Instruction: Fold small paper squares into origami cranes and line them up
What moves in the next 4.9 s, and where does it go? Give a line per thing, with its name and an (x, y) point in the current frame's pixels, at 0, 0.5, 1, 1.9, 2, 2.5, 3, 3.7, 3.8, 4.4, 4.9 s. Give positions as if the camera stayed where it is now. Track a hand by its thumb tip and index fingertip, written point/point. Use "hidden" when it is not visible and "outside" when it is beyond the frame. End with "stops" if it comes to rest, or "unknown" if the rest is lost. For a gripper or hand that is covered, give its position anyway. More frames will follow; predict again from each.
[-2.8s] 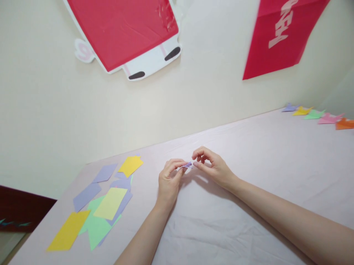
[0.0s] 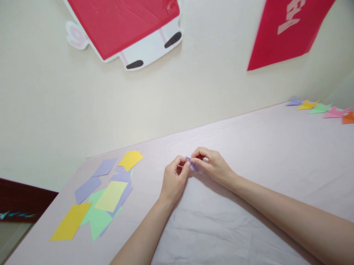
left hand: (190, 162)/(191, 168) (189, 163)/(189, 164) (186, 160)/(187, 164) (186, 160)/(187, 165) (182, 158)/(188, 163) (191, 164)/(189, 163) (187, 160)/(186, 160) stops

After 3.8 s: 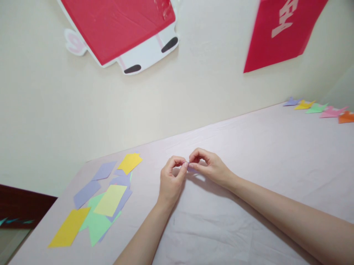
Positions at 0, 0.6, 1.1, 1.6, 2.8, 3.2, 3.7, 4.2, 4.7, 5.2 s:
left hand: (186, 164)/(187, 165) (187, 163)/(187, 164) (187, 163)/(187, 163) (185, 162)/(186, 166) (189, 164)/(188, 162) (187, 162)/(184, 161) (189, 164)/(188, 167) (188, 164)/(186, 166) (189, 164)/(182, 164) (194, 165)/(190, 161)

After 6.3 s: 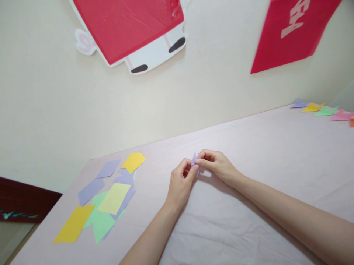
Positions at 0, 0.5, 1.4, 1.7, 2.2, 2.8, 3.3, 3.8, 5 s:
left hand: (199, 165)/(199, 171) (195, 165)/(196, 168) (193, 164)/(193, 167) (192, 163)/(192, 164) (192, 163)/(192, 163) (192, 162)/(192, 164) (192, 162)/(193, 166) (195, 164)/(194, 168) (192, 163)/(193, 164)

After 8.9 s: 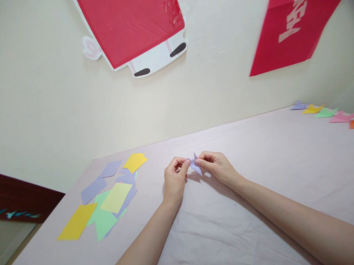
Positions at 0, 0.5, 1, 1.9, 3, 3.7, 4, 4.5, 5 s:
left hand: (190, 160)/(189, 165) (192, 161)/(191, 168) (190, 161)/(188, 169) (196, 163)/(192, 169) (193, 165)/(187, 162) (201, 168)/(197, 163) (200, 169)/(198, 174) (198, 165)/(203, 172) (203, 170)/(203, 175)
right hand: (195, 162)/(199, 167) (198, 157)/(195, 157) (197, 163)/(195, 164) (196, 161)/(200, 158) (195, 163)/(200, 162) (195, 163)/(197, 164) (195, 161)/(197, 167) (196, 158)/(200, 165) (196, 159)/(199, 166)

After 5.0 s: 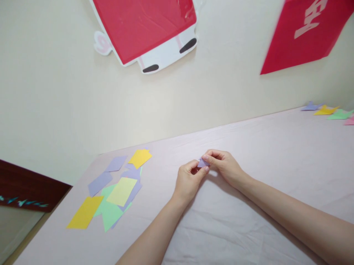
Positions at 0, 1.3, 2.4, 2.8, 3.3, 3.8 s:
left hand: (209, 168)/(208, 173) (202, 164)/(203, 171) (201, 165)/(202, 170) (199, 166)/(204, 169) (196, 165)/(201, 171) (200, 163)/(203, 170)
right hand: (202, 157)/(205, 164) (206, 152)/(201, 155) (203, 156)/(203, 160) (203, 159)/(201, 166) (204, 160)/(203, 163) (202, 162)/(204, 165)

